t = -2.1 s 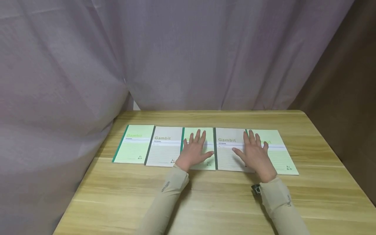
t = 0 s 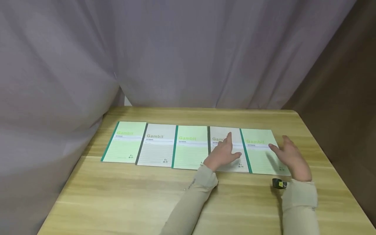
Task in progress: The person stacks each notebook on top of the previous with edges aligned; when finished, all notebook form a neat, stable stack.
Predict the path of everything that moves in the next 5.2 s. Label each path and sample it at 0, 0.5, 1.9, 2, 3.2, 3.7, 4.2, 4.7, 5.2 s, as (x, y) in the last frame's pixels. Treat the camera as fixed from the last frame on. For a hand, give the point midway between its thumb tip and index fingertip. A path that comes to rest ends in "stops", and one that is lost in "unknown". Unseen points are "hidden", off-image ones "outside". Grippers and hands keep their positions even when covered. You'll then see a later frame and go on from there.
green Gambit notebook: (264, 151) (264, 151) (264, 151) (264, 151) (267, 153) (266, 153) (260, 148) (250, 146) (244, 143)
left hand: (241, 142) (250, 149) (261, 163) (260, 159) (257, 154) (255, 156) (247, 150) (237, 147) (229, 144)

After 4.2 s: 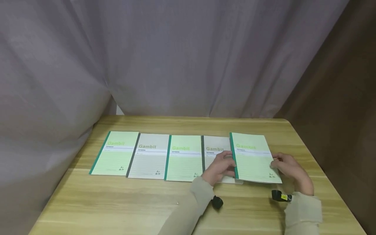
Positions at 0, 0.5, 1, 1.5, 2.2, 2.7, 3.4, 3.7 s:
green Gambit notebook: (254, 157) (244, 156) (237, 153) (228, 150) (208, 148) (196, 148) (188, 151) (186, 152)
left hand: (241, 159) (231, 157) (223, 153) (214, 151) (195, 149) (184, 150) (176, 153) (175, 154)
right hand: (277, 160) (268, 159) (262, 156) (253, 155) (232, 152) (220, 152) (211, 154) (209, 156)

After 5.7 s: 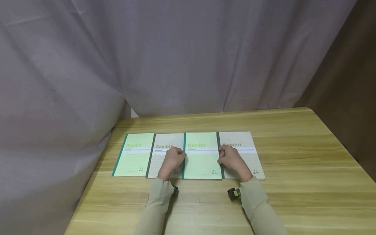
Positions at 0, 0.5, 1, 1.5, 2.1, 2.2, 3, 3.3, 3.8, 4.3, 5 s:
left hand: (192, 155) (191, 153) (193, 149) (197, 148) (212, 150) (215, 150) (225, 153) (226, 153) (230, 153) (230, 152) (231, 157)
right hand: (225, 156) (227, 151) (235, 146) (248, 144) (257, 150) (260, 151) (265, 155) (264, 156) (265, 156) (267, 157) (268, 159)

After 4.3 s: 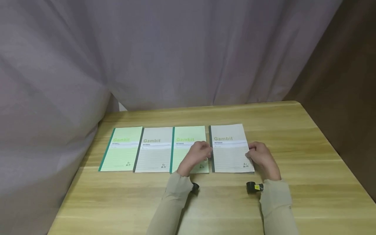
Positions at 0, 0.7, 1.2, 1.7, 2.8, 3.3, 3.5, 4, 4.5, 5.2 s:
grey Gambit notebook: (230, 148) (230, 150) (227, 147) (226, 147) (223, 147) (213, 144) (208, 145) (199, 145) (193, 146) (190, 147)
left hand: (218, 147) (218, 151) (216, 147) (215, 147) (211, 147) (201, 145) (196, 145) (188, 144) (183, 145) (180, 146)
right hand: (253, 151) (255, 153) (253, 151) (251, 150) (248, 150) (237, 147) (232, 147) (222, 147) (216, 149) (213, 150)

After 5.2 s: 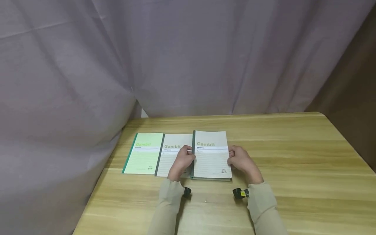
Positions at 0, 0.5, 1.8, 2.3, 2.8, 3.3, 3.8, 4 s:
left hand: (200, 152) (199, 153) (199, 155) (199, 157) (199, 153) (197, 151) (189, 150) (182, 147)
right hand: (234, 157) (233, 158) (233, 159) (233, 158) (233, 154) (238, 149) (231, 144) (226, 143)

